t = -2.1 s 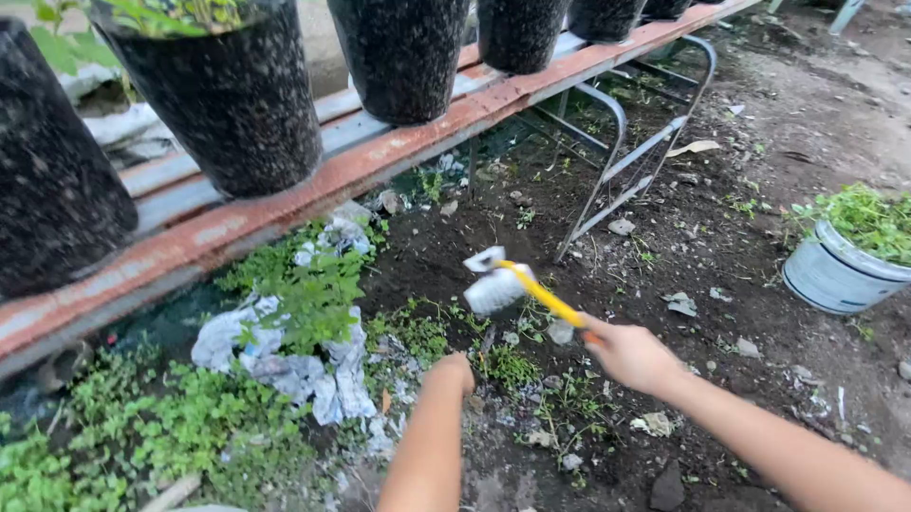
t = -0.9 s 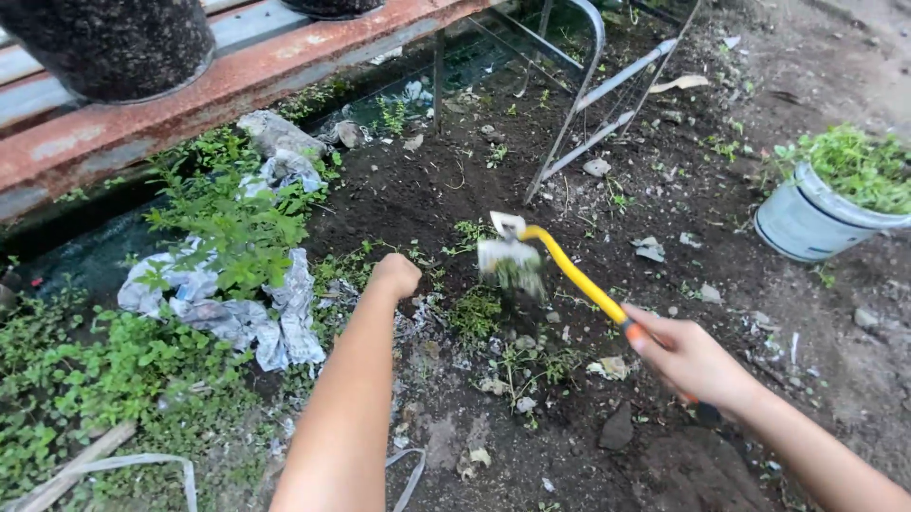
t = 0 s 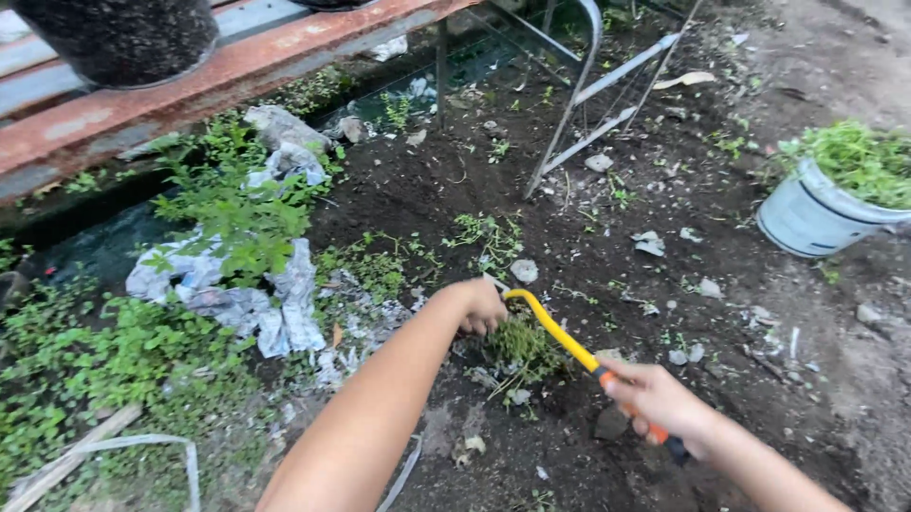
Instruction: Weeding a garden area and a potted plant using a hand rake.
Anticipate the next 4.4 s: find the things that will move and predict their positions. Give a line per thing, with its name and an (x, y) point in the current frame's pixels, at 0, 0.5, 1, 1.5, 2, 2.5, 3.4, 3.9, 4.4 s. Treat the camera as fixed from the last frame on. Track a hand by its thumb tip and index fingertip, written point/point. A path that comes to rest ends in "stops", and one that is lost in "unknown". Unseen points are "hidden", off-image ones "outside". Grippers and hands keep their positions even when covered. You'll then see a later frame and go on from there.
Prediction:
hand rake with yellow and orange handle: (572, 346) (505, 176) (525, 302) (681, 254) (751, 281) (754, 267) (795, 267) (706, 275) (464, 279)
bushy clump of green weeds: (520, 346) (473, 184) (498, 294) (603, 242) (710, 267) (636, 284) stops
small bunch of weed stems: (521, 381) (521, 381) (521, 381) (521, 381) (521, 381) (551, 373) (638, 282) hidden hidden
left hand: (505, 319)/(499, 323) (389, 248)/(391, 256) (436, 260)/(438, 270) (419, 268)/(421, 273) (521, 377)/(497, 346) (531, 379)/(530, 376) (628, 304)/(621, 289) (574, 308)/(564, 280) (444, 348)/(442, 353)
right hand: (603, 382)/(598, 356) (530, 212)/(528, 189) (565, 361)/(558, 321) (714, 331)/(713, 296) (753, 367)/(775, 331) (741, 332)/(766, 300) (772, 337)/(797, 310) (716, 345)/(732, 315) (496, 317)/(492, 290)

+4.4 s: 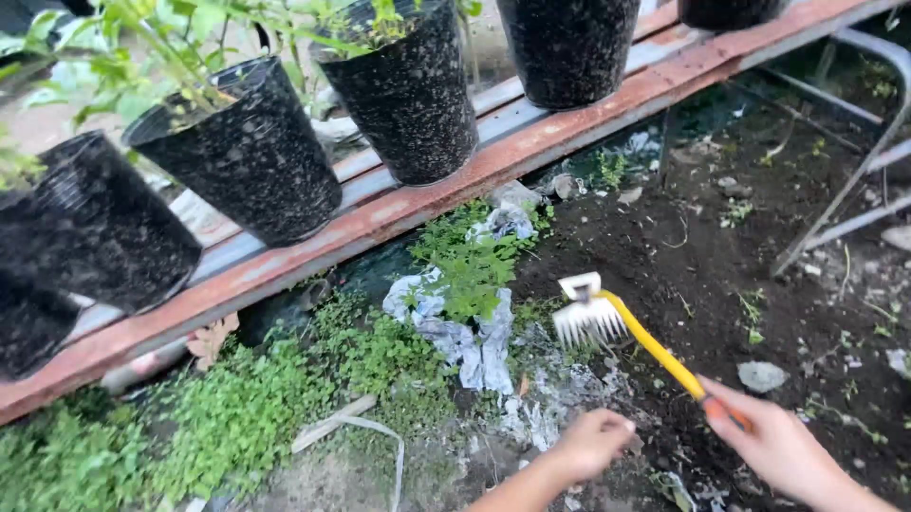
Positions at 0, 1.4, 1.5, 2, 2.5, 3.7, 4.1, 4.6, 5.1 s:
hand rake with yellow and orange handle: (665, 358) (596, 345) (596, 345) (592, 333) (703, 347) (697, 321) (560, 327) (584, 345) (586, 341)
left hand: (630, 429)/(627, 433) (516, 418)/(512, 422) (506, 417)/(502, 420) (540, 420)/(540, 423) (588, 441)/(588, 446) (630, 447)/(631, 452) (602, 436)/(604, 440) (619, 451)/(619, 455) (622, 443)/(620, 446)

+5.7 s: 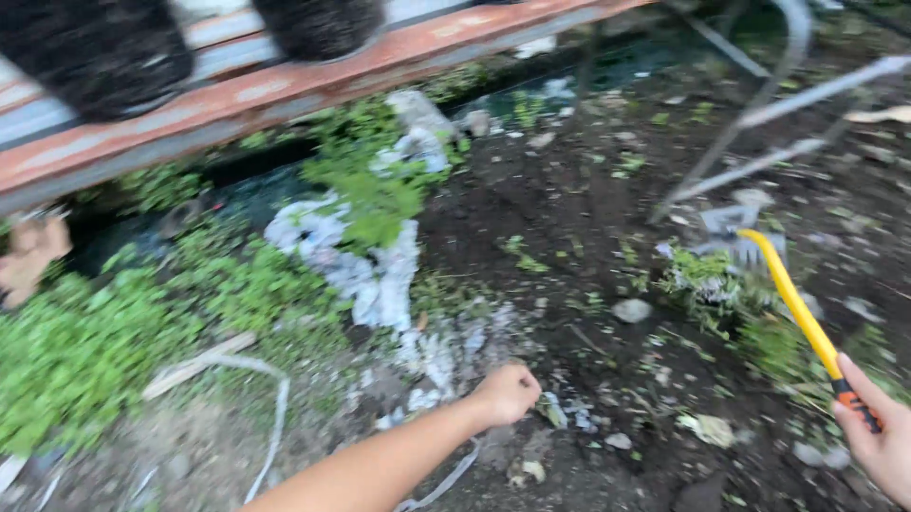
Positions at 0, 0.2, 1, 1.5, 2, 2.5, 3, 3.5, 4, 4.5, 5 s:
hand rake with yellow and orange handle: (806, 321) (846, 331) outside (823, 416) outside outside outside outside outside outside outside
bushy clump of green weeds: (776, 346) (776, 346) (776, 346) (780, 379) (830, 387) outside outside outside outside stops
left hand: (535, 391)/(533, 398) (566, 401)/(564, 407) (572, 393)/(569, 394) (572, 406)/(568, 411) (637, 414)/(636, 417) (652, 423)/(647, 425) (771, 334)/(767, 335) outside outside outside (787, 392)/(780, 388)
right hand: (831, 408)/(846, 371) (875, 428)/(895, 378) outside (822, 484)/(849, 448) outside outside outside outside outside outside outside

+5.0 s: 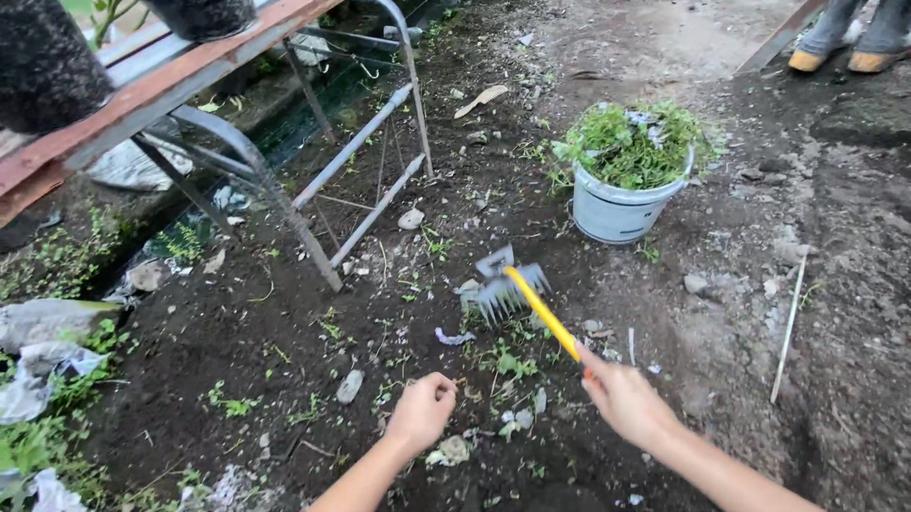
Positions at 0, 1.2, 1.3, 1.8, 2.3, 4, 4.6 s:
hand rake with yellow and orange handle: (549, 320) (669, 131) (675, 129) (696, 108) (664, 147) (555, 220) outside
left hand: (449, 394)/(450, 390) (533, 276)/(533, 278) (576, 256)/(573, 259) (580, 280)/(577, 284) (542, 302)/(542, 308) outside outside
right hand: (590, 380)/(579, 340) (674, 209)/(689, 155) (667, 206)/(685, 156) (684, 192)/(708, 146) (684, 175)/(677, 171) (562, 315)/(553, 278) outside

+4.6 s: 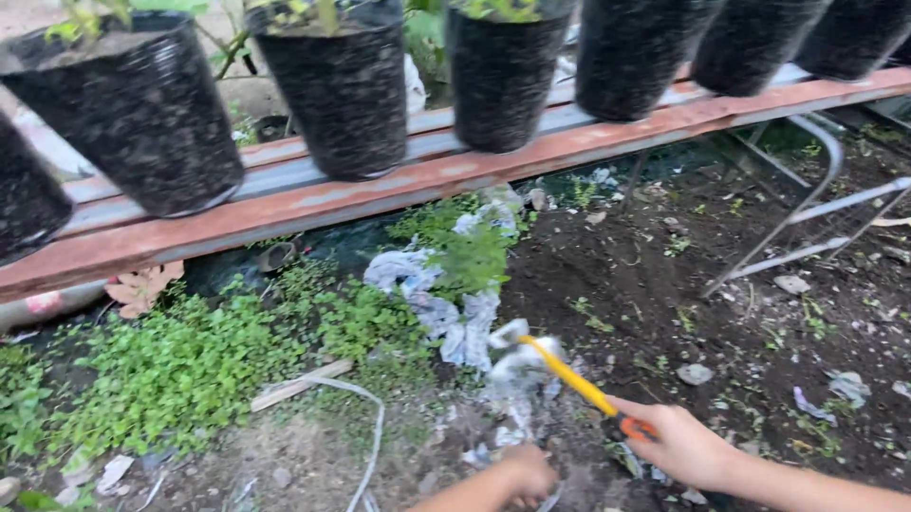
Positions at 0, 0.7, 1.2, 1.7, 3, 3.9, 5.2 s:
hand rake with yellow and orange handle: (578, 383) (732, 302) (504, 330) (416, 345) (505, 340) (515, 310) (443, 242)
long crumpled white paper: (471, 331) (563, 303) (607, 300) stops
crumpled white paper wad: (401, 272) (401, 272) (401, 272) (401, 272) (401, 272) (401, 272) (466, 235)
right hand: (638, 442)/(614, 399) (774, 336)/(749, 315) (547, 365)/(527, 337) (454, 382)/(437, 347) (518, 390)/(522, 368) (515, 349)/(517, 337) (482, 269)/(488, 276)

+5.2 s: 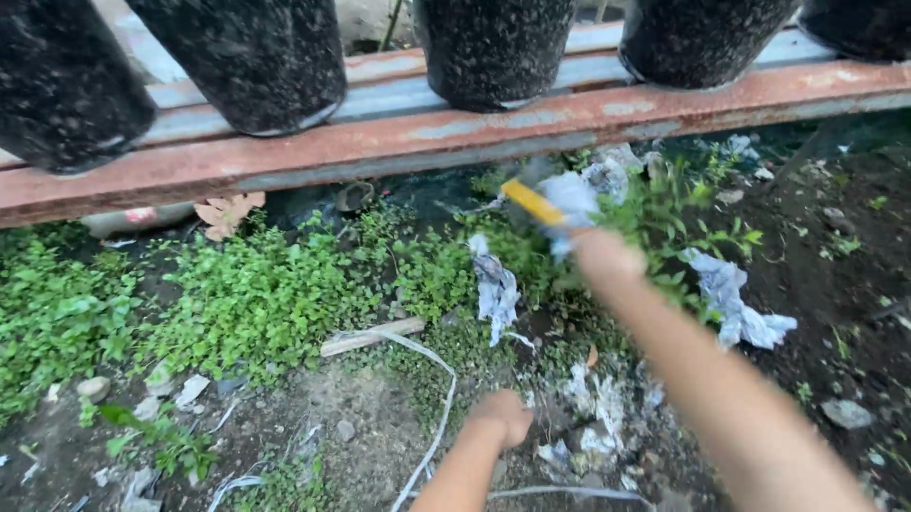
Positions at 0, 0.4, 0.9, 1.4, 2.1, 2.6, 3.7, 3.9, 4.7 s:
hand rake with yellow and orange handle: (541, 208) (765, 199) (529, 295) (666, 328) (727, 331) (598, 244) (500, 344) (523, 372) (588, 266)
crumpled white paper wad: (569, 202) (669, 251) stops
small crumpled white paper: (495, 292) (495, 292) (495, 292) (545, 335) (533, 324) (533, 324) (542, 329) (563, 352) (534, 388)
left hand: (531, 415)/(513, 415) (553, 399)/(536, 395) (527, 432)/(523, 421) (512, 432)/(507, 420) (508, 436)/(503, 440) (517, 415)/(507, 403) (524, 377)/(520, 400) (549, 397)/(549, 418) (612, 295)/(633, 326)
right hand: (585, 247)/(589, 255) (777, 253)/(783, 230) (581, 326)/(554, 302) (734, 382)/(705, 338) (758, 382)/(744, 363) (622, 306)/(625, 270) (532, 425)/(527, 392) (550, 463)/(546, 440) (617, 332)/(610, 298)

